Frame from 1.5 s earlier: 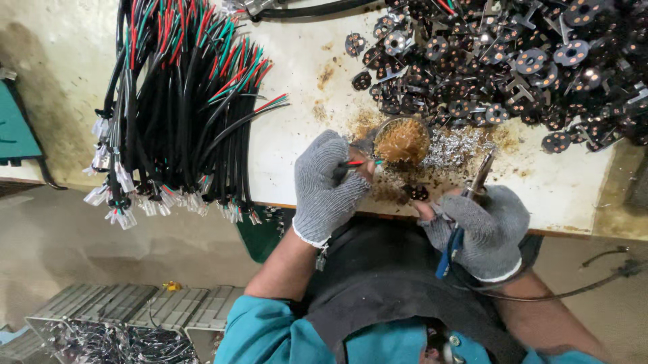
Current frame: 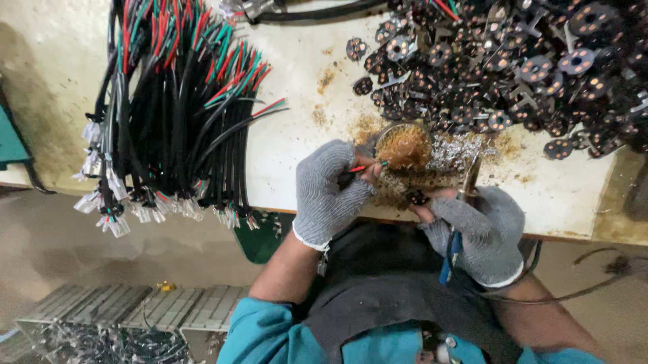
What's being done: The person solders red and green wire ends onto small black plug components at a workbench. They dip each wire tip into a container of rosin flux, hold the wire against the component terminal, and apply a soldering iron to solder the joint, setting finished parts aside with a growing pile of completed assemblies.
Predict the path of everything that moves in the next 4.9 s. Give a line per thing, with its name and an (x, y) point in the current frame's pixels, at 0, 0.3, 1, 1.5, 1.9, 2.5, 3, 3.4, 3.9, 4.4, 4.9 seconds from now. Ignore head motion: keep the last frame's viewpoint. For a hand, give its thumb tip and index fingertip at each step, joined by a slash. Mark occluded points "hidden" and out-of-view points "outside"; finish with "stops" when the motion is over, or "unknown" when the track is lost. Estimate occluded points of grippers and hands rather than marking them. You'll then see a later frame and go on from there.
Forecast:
blue-handled soldering iron: (460, 217) (456, 224) (462, 254) (465, 258) (458, 268) (448, 264) (453, 265) (461, 267) (454, 271) (450, 270) (474, 259)
black cable with red and green wires: (357, 169) (349, 175) (393, 226) (401, 221) stops
left hand: (379, 167)/(365, 167) (373, 174)/(361, 176) (394, 233)/(393, 218) (398, 227)/(392, 216) (399, 226)/(395, 216) (401, 226)/(393, 218) (402, 223)/(394, 217) (401, 226)/(392, 218) (400, 230)/(392, 218) (401, 235)/(391, 221) (402, 228)/(395, 217)
right hand: (420, 208)/(434, 202) (417, 215)/(428, 216) (430, 260)/(447, 230) (438, 252)/(445, 235) (432, 258)/(434, 244) (435, 263)/(432, 255) (432, 255)/(430, 242) (439, 260)/(440, 248) (434, 264)/(434, 256) (430, 260)/(442, 268) (446, 252)/(455, 234)

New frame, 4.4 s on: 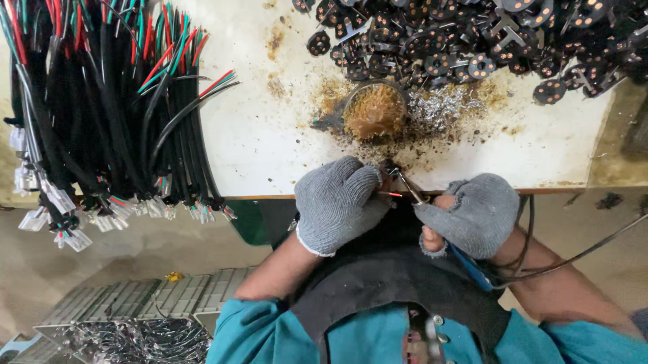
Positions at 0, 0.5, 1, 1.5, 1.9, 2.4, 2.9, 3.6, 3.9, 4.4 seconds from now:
blue-handled soldering iron: (441, 231) (464, 219) (450, 191) (469, 192) (463, 194) (460, 209) (469, 202) (471, 201) (466, 206) (490, 182)
black cable with red and green wires: (385, 193) (385, 192) (386, 191) (385, 190) (384, 191) (392, 203) (390, 203) (395, 203) (393, 206) (329, 139)
small round black plug component: (390, 169) (390, 169) (390, 169) (390, 169) (390, 171) (399, 175) (390, 164) (381, 154) (376, 160) (321, 88)
left hand: (386, 203)/(373, 189) (386, 196)/(376, 185) (386, 192)/(374, 184) (384, 196)/(373, 185) (385, 205)/(372, 189) (387, 216)/(383, 207) (385, 215)/(381, 208) (387, 216)/(383, 205) (393, 220)/(381, 214) (346, 141)/(330, 142)
right hand: (420, 223)/(433, 229) (435, 215)/(443, 194) (408, 185)/(410, 172) (405, 190)/(409, 172) (404, 189)/(406, 186) (403, 212)/(413, 198) (407, 201)/(414, 199) (414, 208)/(453, 183) (411, 210)/(438, 203) (431, 164)/(442, 166)

